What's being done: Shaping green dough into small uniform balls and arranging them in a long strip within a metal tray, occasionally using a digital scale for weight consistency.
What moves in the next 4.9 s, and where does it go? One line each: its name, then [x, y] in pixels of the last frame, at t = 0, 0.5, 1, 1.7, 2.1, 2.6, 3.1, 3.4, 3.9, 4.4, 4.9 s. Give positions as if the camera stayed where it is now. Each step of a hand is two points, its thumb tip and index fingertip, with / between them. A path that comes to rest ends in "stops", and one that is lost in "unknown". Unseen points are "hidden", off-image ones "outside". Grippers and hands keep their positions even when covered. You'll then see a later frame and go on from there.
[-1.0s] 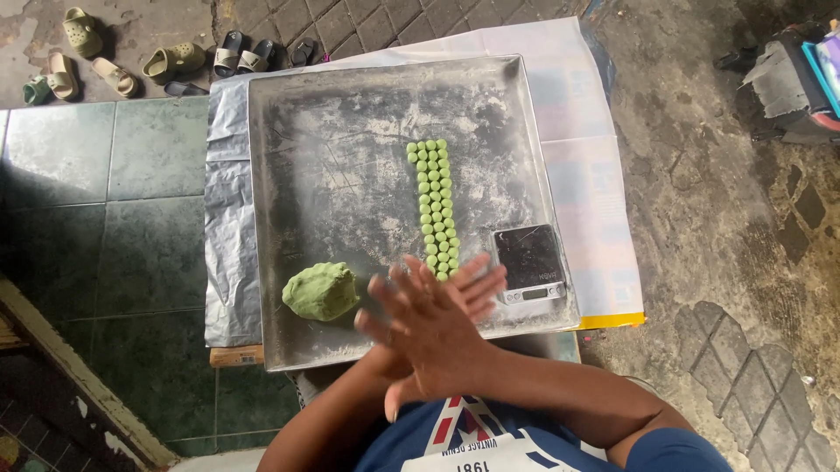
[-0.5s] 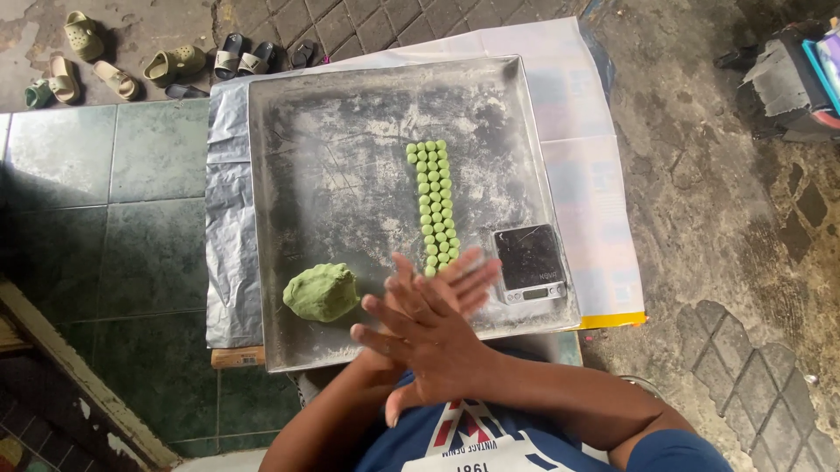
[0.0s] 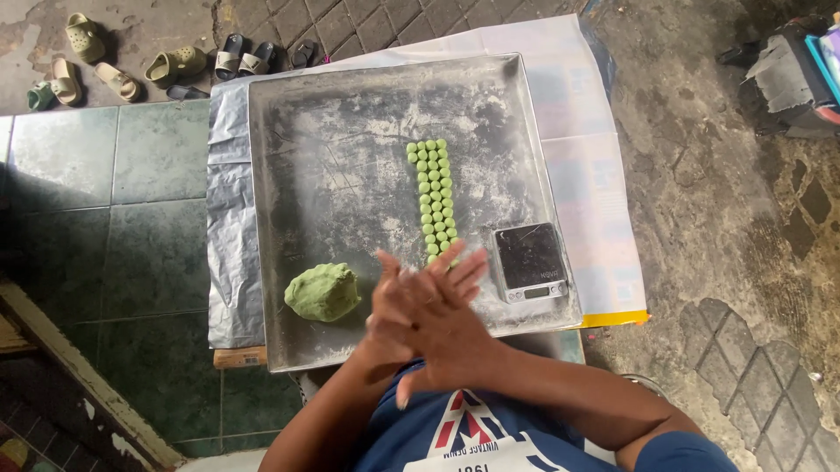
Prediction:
left hand: [378, 248]/[469, 242] [382, 263]/[465, 250] [393, 264]/[474, 257] [393, 267]/[457, 239] [417, 333]/[437, 271] [393, 262]/[476, 250] [398, 364]/[402, 274] [408, 268]/[463, 267] [404, 303]/[451, 248] [429, 312]/[452, 253] [403, 377]/[391, 270]
right hand: [394, 403]/[369, 309] [410, 383]/[384, 298] [423, 372]/[407, 282] [406, 400]/[389, 286] [414, 369]/[408, 257] [409, 377]/[397, 263] [407, 395]/[386, 293] [428, 351]/[416, 259] [417, 368]/[406, 260] [415, 369]/[405, 257] [414, 379]/[392, 285]

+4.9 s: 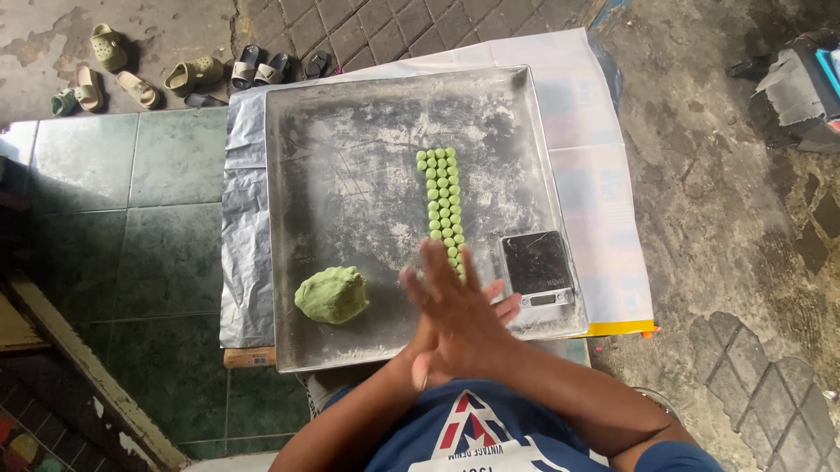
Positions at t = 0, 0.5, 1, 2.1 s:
left hand: [410, 378]/[400, 273] [416, 329]/[432, 267] [408, 340]/[427, 266] [388, 244]/[470, 230]
right hand: [421, 381]/[401, 288] [415, 425]/[379, 325] [409, 413]/[384, 316] [415, 395]/[393, 293]

